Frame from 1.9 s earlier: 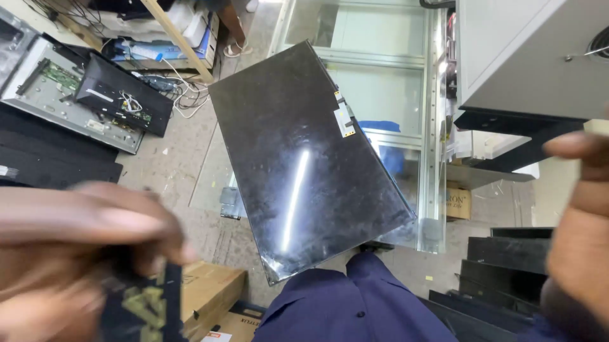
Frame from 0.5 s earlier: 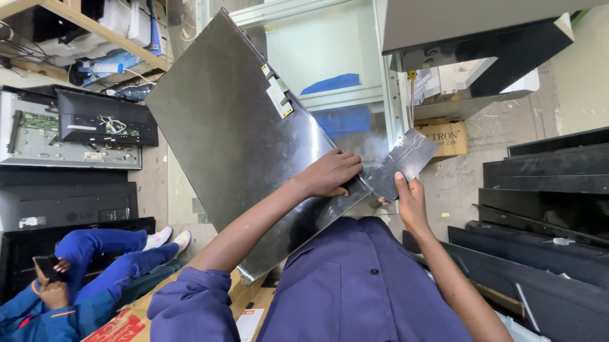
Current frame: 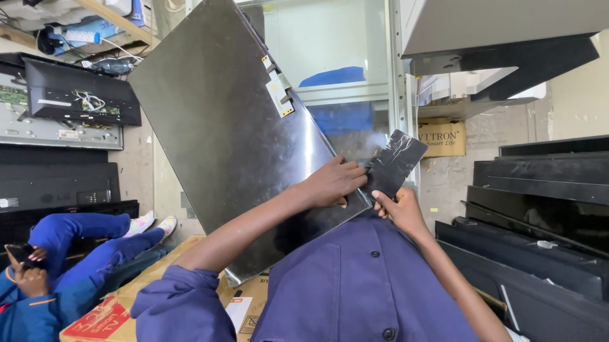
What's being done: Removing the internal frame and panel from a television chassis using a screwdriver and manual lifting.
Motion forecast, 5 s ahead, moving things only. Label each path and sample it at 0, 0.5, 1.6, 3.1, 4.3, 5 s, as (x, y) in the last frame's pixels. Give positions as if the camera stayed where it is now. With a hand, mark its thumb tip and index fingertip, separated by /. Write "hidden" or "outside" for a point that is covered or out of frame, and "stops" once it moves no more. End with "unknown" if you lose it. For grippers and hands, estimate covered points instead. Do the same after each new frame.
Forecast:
large black TV screen panel: (244, 143) (243, 128) (242, 135) (223, 156) (226, 154) (241, 143)
small thin black plastic pry sheet: (394, 164) (384, 156) (388, 168) (348, 218) (315, 258) (317, 263)
left hand: (342, 208)/(359, 182) (340, 202)/(358, 174) (226, 204)/(207, 197) (232, 249)/(249, 240) (240, 227)/(261, 215) (252, 226)/(274, 216)
right hand: (374, 193)/(376, 206) (373, 186)/(376, 195) (372, 197)/(377, 215) (321, 230)/(322, 241) (293, 271)/(292, 285) (293, 273)/(290, 295)

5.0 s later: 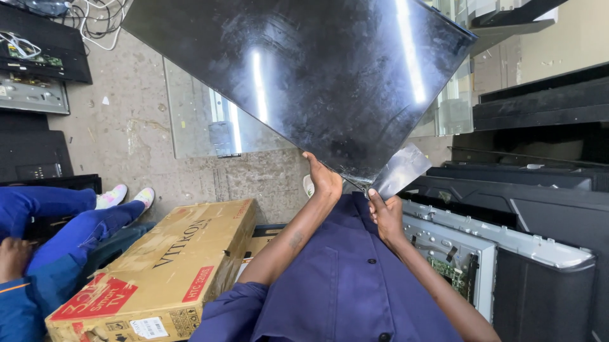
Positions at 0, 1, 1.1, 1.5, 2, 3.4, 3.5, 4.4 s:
large black TV screen panel: (304, 46) (310, 50) (313, 49) (311, 58) (285, 76) (285, 87) (285, 83) (325, 43)
small thin black plastic pry sheet: (400, 172) (433, 127) (434, 126) (425, 160) (423, 72) (457, 142) (453, 150) (427, 162)
left hand: (303, 154)/(320, 146) (328, 163)/(333, 165) (330, 162)/(336, 164) (314, 168)/(320, 177) (232, 178)/(237, 182) (265, 178)/(268, 135) (260, 174)/(264, 133) (415, 134)/(452, 105)
right hand: (369, 189)/(371, 210) (407, 144)/(403, 164) (408, 144)/(403, 166) (416, 177)/(421, 188) (408, 98)/(400, 96) (444, 161)/(449, 148) (442, 168)/(444, 155) (441, 156)/(434, 157)

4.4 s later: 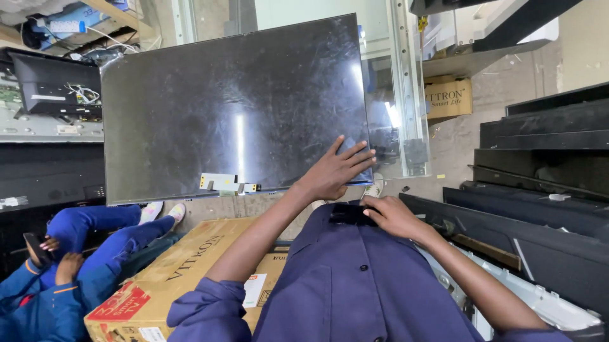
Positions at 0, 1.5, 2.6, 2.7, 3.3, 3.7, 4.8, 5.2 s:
small thin black plastic pry sheet: (352, 215) (366, 212) (372, 201) (375, 198) (373, 207) (370, 210) (367, 210) (372, 212)
left hand: (342, 187)/(373, 161) (347, 182)/(377, 166) (341, 184)/(375, 167) (341, 187)/(375, 167) (350, 121)/(355, 97) (332, 24)/(317, 4) (344, 40)/(329, 47) (345, 42)/(330, 48)
right hand: (364, 211)/(362, 210) (374, 201)/(372, 206) (380, 183)/(379, 189) (381, 181)/(380, 186) (377, 192)/(379, 197) (372, 193)/(381, 204) (372, 188)/(378, 204) (384, 193)/(383, 206)

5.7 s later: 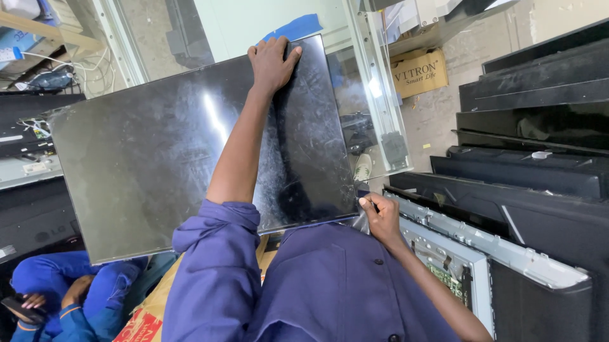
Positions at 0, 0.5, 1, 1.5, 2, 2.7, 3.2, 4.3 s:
large black TV screen panel: (205, 149) (203, 160) (201, 162) (200, 168) (198, 169) (196, 169) (199, 166) (233, 180)
small thin black plastic pry sheet: (359, 220) (361, 192) (352, 157) (343, 98) (344, 69) (348, 65) (342, 62) (337, 69)
left hand: (298, 47)/(286, 54) (303, 53)/(289, 62) (306, 57)/(295, 59) (306, 61)/(296, 60) (308, 60)/(299, 59) (311, 64)/(303, 63) (314, 67)/(306, 68) (280, 238)/(287, 228)
right hand: (361, 198)/(364, 210) (352, 172)/(360, 185) (346, 132)/(350, 146) (337, 71)/(337, 84) (335, 44)/(339, 57) (330, 53)/(339, 57) (318, 58)/(323, 59) (309, 73)/(325, 68)

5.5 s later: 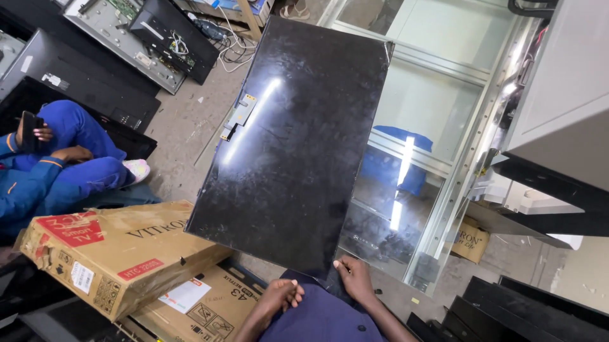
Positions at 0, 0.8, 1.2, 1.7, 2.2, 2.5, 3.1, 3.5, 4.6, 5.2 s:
large black TV screen panel: (295, 147) (291, 145) (286, 136) (285, 132) stops
small thin black plastic pry sheet: (336, 278) (337, 265) (345, 211) (343, 204) (347, 194) stops
left hand: (297, 279)/(302, 287) (301, 269)/(294, 271) (298, 265)/(290, 267) (293, 261)/(285, 264) (293, 263)/(286, 264) (311, 252)/(296, 259) (335, 215)/(334, 191) (337, 205)/(338, 179) (342, 206)/(349, 186) (328, 208)/(330, 206)
right hand: (334, 261)/(345, 274) (335, 240)/(349, 255) (347, 185)/(355, 201) (344, 183)/(357, 197) (352, 173)/(354, 187) (352, 172)/(348, 183) (355, 173)/(349, 183) (353, 173)/(348, 183) (347, 177)/(344, 182) (349, 176)/(345, 182)

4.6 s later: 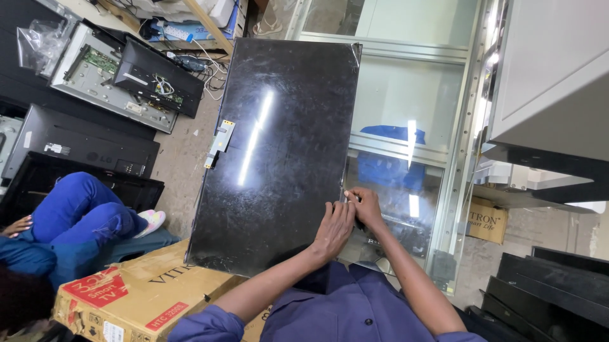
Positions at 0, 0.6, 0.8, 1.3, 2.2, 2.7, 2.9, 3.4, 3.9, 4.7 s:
left hand: (346, 225)/(349, 203) (333, 229)/(335, 226) (335, 230)/(336, 226) (340, 231)/(342, 228) (337, 243)/(340, 229) (336, 249)/(341, 230) stops
right hand: (346, 192)/(344, 197) (348, 191)/(345, 198) (348, 192)/(346, 198) (348, 194)/(348, 199) (348, 191)/(350, 198) (346, 187)/(348, 196) stops

